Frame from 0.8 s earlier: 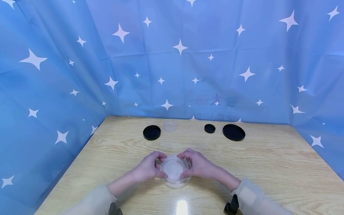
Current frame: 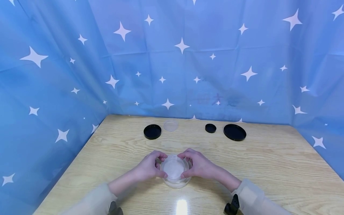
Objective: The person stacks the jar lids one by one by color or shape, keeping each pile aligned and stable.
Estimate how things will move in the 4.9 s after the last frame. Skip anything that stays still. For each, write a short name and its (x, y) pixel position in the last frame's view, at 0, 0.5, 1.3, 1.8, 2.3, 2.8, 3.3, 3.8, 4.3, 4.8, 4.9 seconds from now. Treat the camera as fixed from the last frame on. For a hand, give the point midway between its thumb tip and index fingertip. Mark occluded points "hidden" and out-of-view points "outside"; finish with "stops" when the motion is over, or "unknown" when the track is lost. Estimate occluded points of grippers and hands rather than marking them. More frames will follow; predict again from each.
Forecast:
left hand: (171, 167) (172, 168) (171, 164) (168, 130) (168, 119) (171, 118) (169, 118) (169, 120) (170, 122) stops
right hand: (183, 167) (183, 167) (185, 160) (185, 138) (184, 125) (182, 123) (183, 124) (181, 125) stops

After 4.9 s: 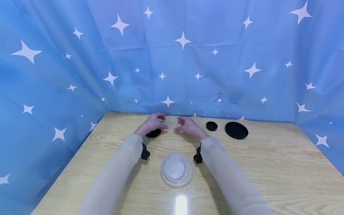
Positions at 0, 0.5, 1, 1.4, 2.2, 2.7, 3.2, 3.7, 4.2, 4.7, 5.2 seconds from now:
small clear plastic lid: (171, 124) (171, 124) (171, 124) (171, 123) (171, 124) (173, 124) (176, 133) (176, 150) (174, 164) stops
left hand: (171, 122) (171, 122) (171, 123) (172, 125) (172, 124) (174, 124) (175, 135) (174, 151) (173, 164) stops
right hand: (180, 123) (180, 124) (180, 125) (180, 125) (180, 124) (184, 125) (186, 134) (186, 151) (185, 164) stops

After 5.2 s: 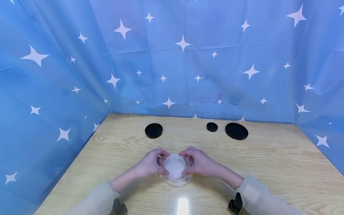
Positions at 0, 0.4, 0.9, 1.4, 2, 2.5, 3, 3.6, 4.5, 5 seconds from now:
left hand: (173, 166) (173, 165) (171, 161) (175, 155) (201, 141) (223, 131) (229, 125) (232, 128) (233, 131) (234, 131)
right hand: (184, 165) (185, 165) (186, 161) (190, 159) (213, 152) (235, 139) (251, 130) (253, 132) (248, 131) (248, 132)

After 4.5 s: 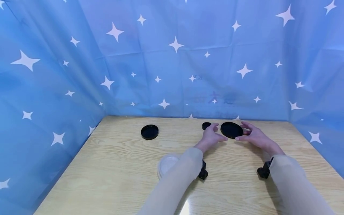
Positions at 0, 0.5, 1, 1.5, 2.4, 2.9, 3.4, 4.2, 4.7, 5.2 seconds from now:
large black lid: (232, 130) (232, 130) (232, 130) (232, 132) (233, 134) (236, 135) (232, 142) (224, 163) (223, 172) (224, 175)
left hand: (228, 131) (229, 130) (229, 130) (230, 131) (230, 134) (231, 135) (227, 141) (219, 164) (217, 173) (218, 175)
right hand: (243, 129) (243, 130) (242, 131) (242, 132) (242, 134) (244, 136) (241, 142) (235, 165) (233, 174) (235, 176)

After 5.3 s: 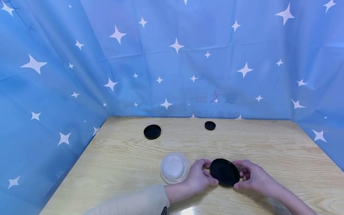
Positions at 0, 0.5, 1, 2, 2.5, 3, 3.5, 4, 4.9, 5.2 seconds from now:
large black lid: (225, 172) (225, 173) (224, 172) (215, 173) stops
left hand: (219, 173) (219, 174) (219, 174) (187, 136) (154, 128) (139, 127) (139, 128) (140, 133) (146, 131) (147, 131)
right hand: (238, 175) (238, 174) (237, 174) (219, 140) (201, 128) (181, 129) (172, 128) (170, 132) (165, 130) (165, 130)

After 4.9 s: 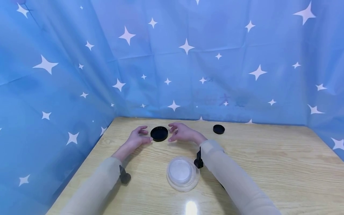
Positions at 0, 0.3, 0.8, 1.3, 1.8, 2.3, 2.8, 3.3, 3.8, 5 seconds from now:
medium black lid: (159, 134) (159, 134) (159, 134) (160, 133) (161, 134) (162, 133) (164, 132) (172, 130) (191, 140) (229, 170)
left hand: (153, 133) (154, 132) (155, 132) (157, 133) (159, 135) (160, 134) (162, 133) (170, 132) (188, 141) (225, 169)
right hand: (173, 132) (172, 132) (171, 133) (171, 134) (171, 135) (172, 133) (175, 131) (184, 130) (204, 140) (243, 172)

